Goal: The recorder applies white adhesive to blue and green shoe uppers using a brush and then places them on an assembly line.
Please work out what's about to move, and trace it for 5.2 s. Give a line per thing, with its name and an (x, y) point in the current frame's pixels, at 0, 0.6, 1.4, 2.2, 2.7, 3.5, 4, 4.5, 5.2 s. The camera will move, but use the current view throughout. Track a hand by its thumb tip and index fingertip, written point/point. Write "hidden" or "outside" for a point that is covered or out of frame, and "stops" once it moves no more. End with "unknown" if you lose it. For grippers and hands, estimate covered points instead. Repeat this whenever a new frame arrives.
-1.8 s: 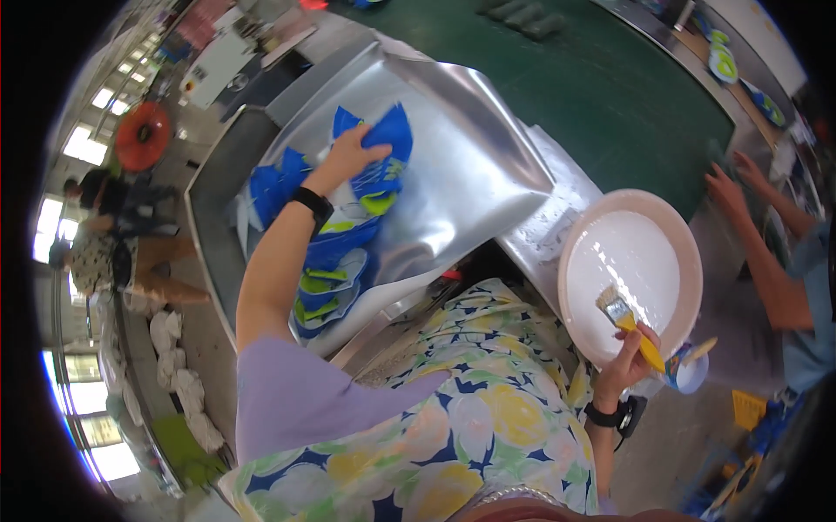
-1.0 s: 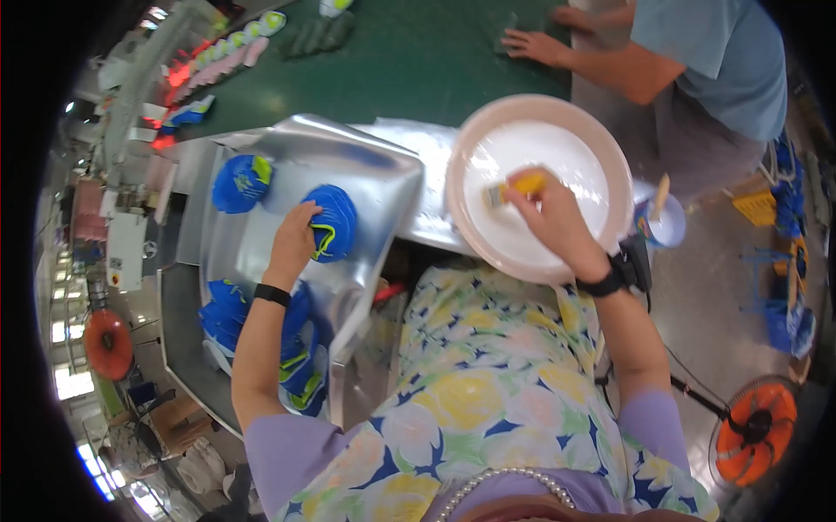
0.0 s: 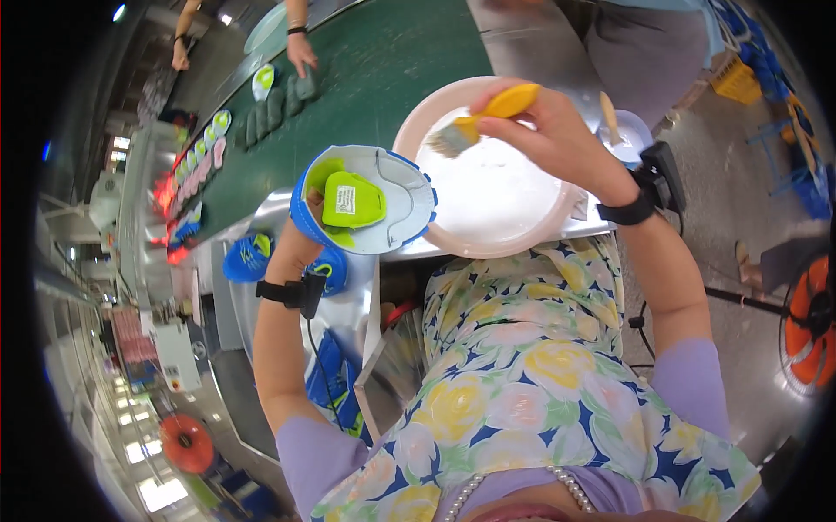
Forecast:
yellow-handled brush: (481, 120) (479, 140) (446, 149) (523, 128) (505, 146) (494, 116) (483, 141) (466, 144) (481, 126)
blue and green shoe upper: (363, 200) (405, 138) (438, 209) (298, 153) (213, 188) stops
blue and green shoe upper: (328, 270) (328, 270) (328, 270) (328, 270) (328, 270) (356, 178) (402, 126) (418, 209) (400, 166)
left hand: (332, 191)/(346, 178) (367, 157)/(350, 127) (396, 178)/(425, 172) (299, 181)/(302, 169) (233, 208)/(233, 206) (318, 184)/(329, 169) (380, 152)/(360, 123) (401, 172)/(425, 170) (371, 152)/(391, 138)
right hand: (485, 123)/(485, 113) (476, 129)/(485, 139) (447, 172)/(444, 154) (527, 131)/(527, 122) (509, 143)/(509, 138) (488, 119)/(499, 118) (474, 132)/(483, 144) (461, 154)/(457, 135) (471, 137)/(478, 122)

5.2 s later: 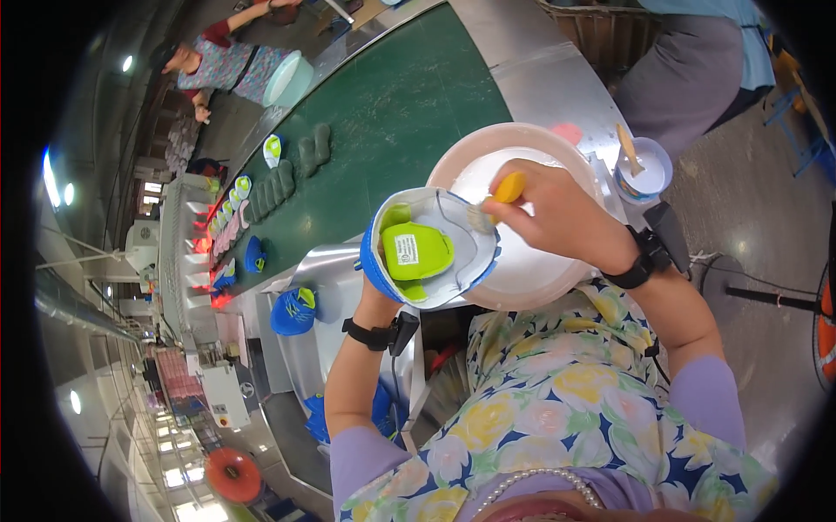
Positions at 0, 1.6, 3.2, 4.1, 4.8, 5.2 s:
yellow-handled brush: (500, 198) (522, 198) (525, 167) (491, 186) (566, 132) (577, 135)
blue and green shoe upper: (428, 248) (394, 200) (256, 265) stops
blue and green shoe upper: (294, 311) (294, 311) (405, 234) (455, 272) (468, 227) (427, 215)
left hand: (400, 228)/(417, 208) (367, 237)/(362, 225) (372, 248)/(366, 232) (413, 206)/(434, 196) (429, 176)/(451, 177) (396, 227)/(391, 205)
right hand: (492, 212)/(497, 194) (520, 194)/(521, 192) (520, 172)/(530, 168) (491, 210)/(484, 185) (564, 144)/(564, 129) (579, 130)/(580, 131)

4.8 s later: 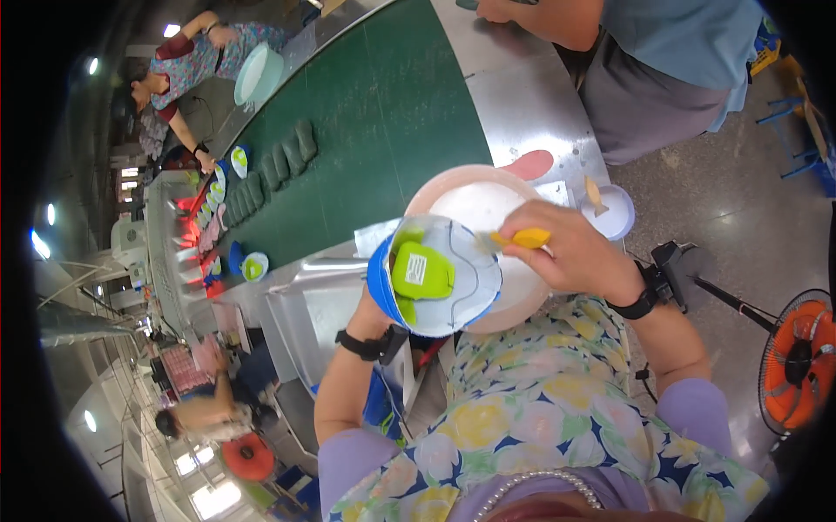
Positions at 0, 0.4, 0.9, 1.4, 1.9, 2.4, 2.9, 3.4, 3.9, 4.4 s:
yellow-handled brush: (512, 239) (526, 229) (495, 250) (422, 252) (467, 276) (452, 279) (474, 246) (460, 245) (450, 247) (455, 252)
blue and green shoe upper: (434, 275) (396, 257) (265, 242) (250, 255) stops
blue and green shoe upper: hidden hidden hidden (332, 392) (315, 322) (362, 304) (363, 289) (391, 257) (407, 279) (407, 299)
left hand: (397, 248)/(418, 230) (374, 276)/(367, 255) (266, 253)/(259, 250) (322, 387)/(307, 398) (311, 347)/(316, 333) (354, 330)/(340, 321) (341, 296)/(347, 282) (378, 273)/(366, 249) (372, 258)/(398, 254) (374, 274)/(398, 261)
right hand: (508, 251)/(510, 236) (528, 228)/(530, 223) (495, 237)/(500, 234) (413, 233)/(420, 231) (466, 266)/(468, 262) (455, 286)/(454, 275) (475, 249)/(481, 240) (448, 242)/(469, 241) (448, 258)/(448, 245) (449, 265)/(457, 252)

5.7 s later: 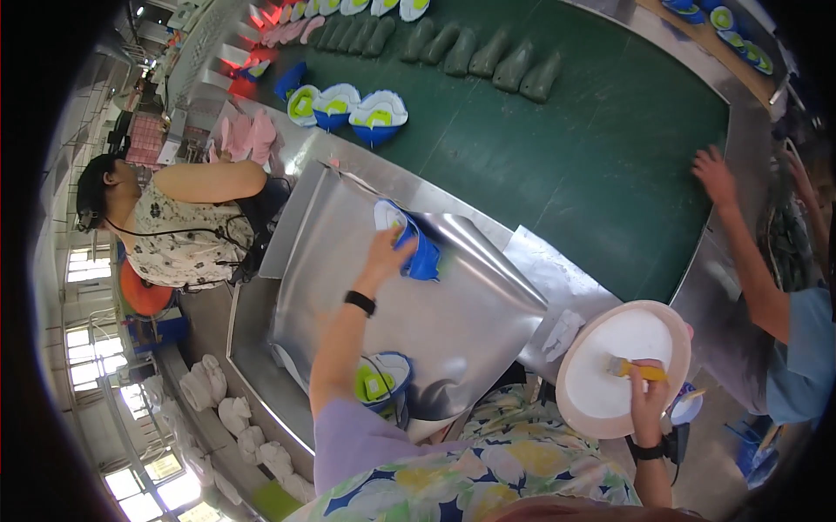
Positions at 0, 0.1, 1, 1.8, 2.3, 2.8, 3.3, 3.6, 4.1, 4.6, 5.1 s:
yellow-handled brush: (636, 369) (618, 374) (629, 392) (657, 400) (662, 430) (680, 414) (679, 403) (656, 382) (643, 369) (624, 369) (660, 392)
blue and green shoe upper: (411, 243) (416, 242) (469, 283) (619, 351) (578, 403) (583, 391) (536, 226) (417, 123) (407, 101) stops
blue and green shoe upper: hidden hidden (357, 254) (357, 254) (357, 254) (357, 254) (357, 254) (357, 254) (357, 263) (434, 284) (549, 335)
left hand: (409, 240)/(400, 233) (420, 244)/(405, 233) (448, 281)/(454, 257) (611, 350)/(632, 326) (616, 375)/(618, 375) (607, 360)/(614, 361) (517, 220)/(517, 211) (410, 131)/(405, 120) (352, 270)/(342, 268) (422, 309)/(429, 285) (507, 317)/(512, 301)
right hand: (635, 371)/(636, 369) (616, 375)/(618, 373) (631, 397)/(635, 392) (663, 397)/(655, 393) (655, 436)/(664, 429) (675, 420)/(680, 414) (680, 406)/(681, 401) (663, 382)/(663, 378) (647, 368)/(647, 365) (624, 372)/(628, 369) (657, 394)/(660, 390)

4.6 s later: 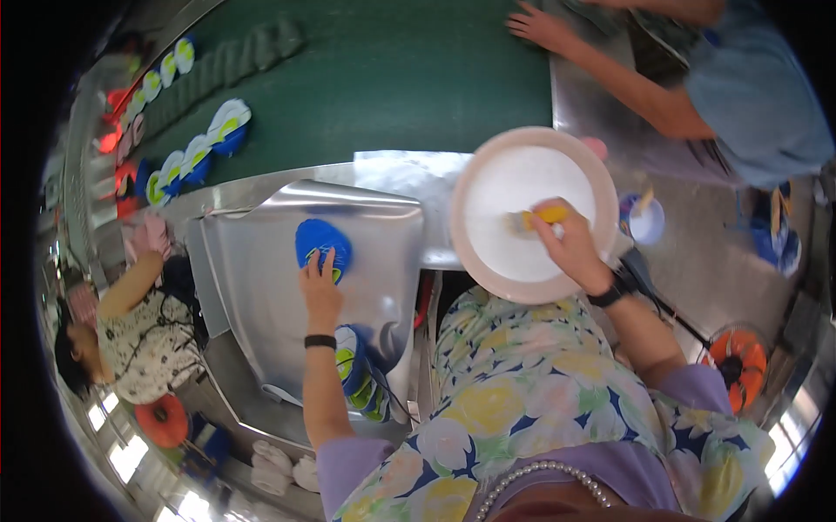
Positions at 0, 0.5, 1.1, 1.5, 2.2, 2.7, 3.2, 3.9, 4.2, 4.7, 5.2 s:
yellow-handled brush: (536, 218) (589, 218) (591, 234) (608, 252) (613, 238) (599, 217) (543, 229) (600, 219) (594, 221) (552, 201) (544, 245)
blue and green shoe upper: (323, 249) (428, 228) (588, 208) (548, 277) (564, 261) (508, 237) (447, 222) (373, 132) (253, 118) (239, 120) (239, 120)
left hand: (335, 277)/(325, 254) (380, 236)/(383, 219) (504, 200)/(513, 174) (508, 238)/(518, 239) (491, 213)/(504, 201) (438, 203)/(454, 187) (392, 207)/(404, 194) (344, 160)/(343, 144) (256, 135)/(244, 128) (318, 349)/(292, 335) (323, 280)/(310, 282)
right hand: (537, 220)/(540, 215) (586, 223)/(588, 217) (598, 226)/(587, 226) (605, 265)/(608, 251) (614, 255)/(618, 244) (599, 211)/(603, 212) (544, 233)/(545, 224) (604, 212)/(601, 212) (599, 210)/(598, 212) (561, 185)/(560, 188) (542, 239)/(544, 237)

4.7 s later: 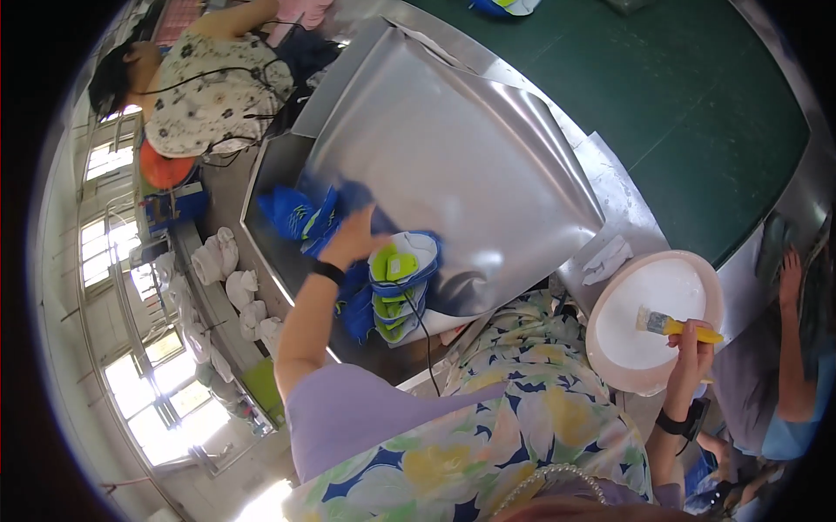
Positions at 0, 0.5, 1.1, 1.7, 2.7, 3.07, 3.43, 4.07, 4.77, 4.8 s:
yellow-handled brush: (677, 326) (643, 343) (646, 347) (635, 343) (692, 368) (676, 375) (683, 389) (682, 390) (680, 350) (678, 349)
blue and green shoe upper: hidden (473, 185) (508, 234) (474, 195) (644, 301) (665, 315) (596, 336) (626, 299) (570, 87) (559, 71)
blue and green shoe upper: hidden hidden (561, 253) (584, 278) stops
left hand: (387, 240)/(372, 207) (458, 196)/(446, 188) (488, 262)/(481, 234) (458, 196)/(473, 169) (640, 290)/(656, 269) (663, 308)/(684, 296) (627, 307)/(624, 315) (636, 272)/(643, 271) (551, 93)/(553, 83) (542, 82)/(544, 66)
right hand: (692, 325)/(688, 324) (646, 339)/(647, 338) (649, 343)/(649, 343) (630, 349)/(638, 343) (697, 371)/(690, 365) (684, 377)/(675, 368) (675, 395)/(685, 390) (673, 394)/(681, 389) (689, 349)/(685, 347) (686, 349)/(683, 347)

